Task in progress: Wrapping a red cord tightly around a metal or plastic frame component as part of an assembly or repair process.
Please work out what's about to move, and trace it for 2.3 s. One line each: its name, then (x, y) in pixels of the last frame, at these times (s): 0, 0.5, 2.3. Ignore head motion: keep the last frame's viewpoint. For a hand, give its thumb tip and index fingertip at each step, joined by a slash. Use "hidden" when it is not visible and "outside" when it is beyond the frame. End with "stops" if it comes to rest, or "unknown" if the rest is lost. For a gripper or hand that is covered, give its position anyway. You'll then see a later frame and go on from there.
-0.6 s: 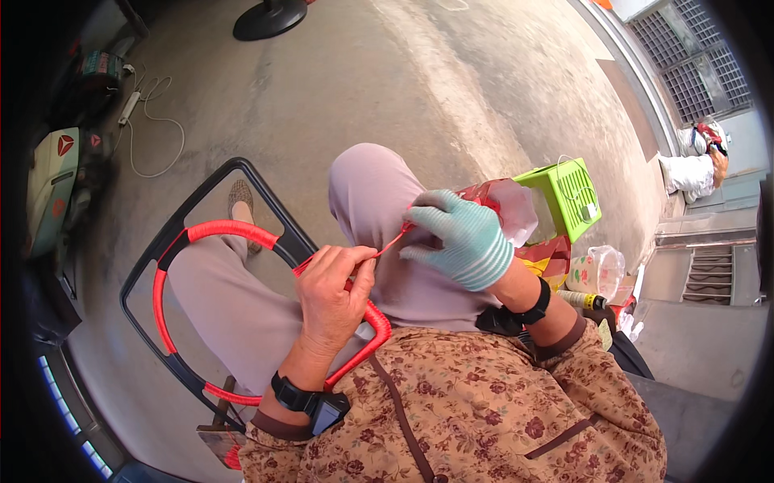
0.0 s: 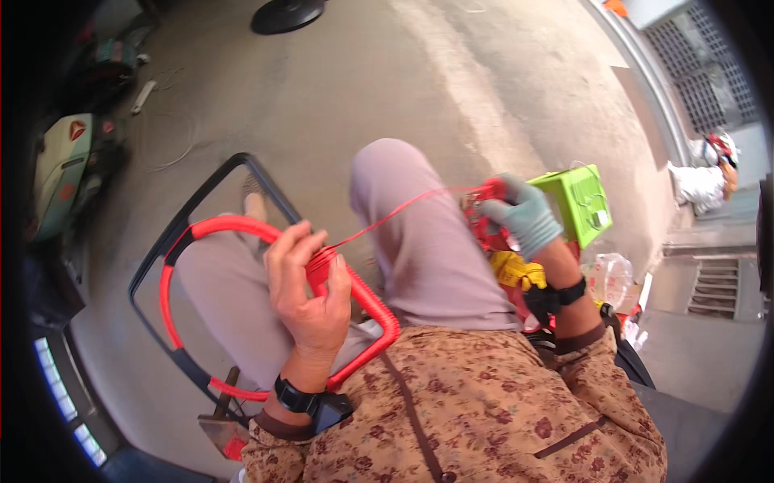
red cord bundle: (486, 196) (514, 171) (498, 144)
left hand: (328, 254)/(320, 238) (304, 272)/(315, 275) (295, 270)/(296, 259)
right hand: (484, 201)/(482, 195) (508, 169)/(506, 168) (504, 131)/(497, 132)

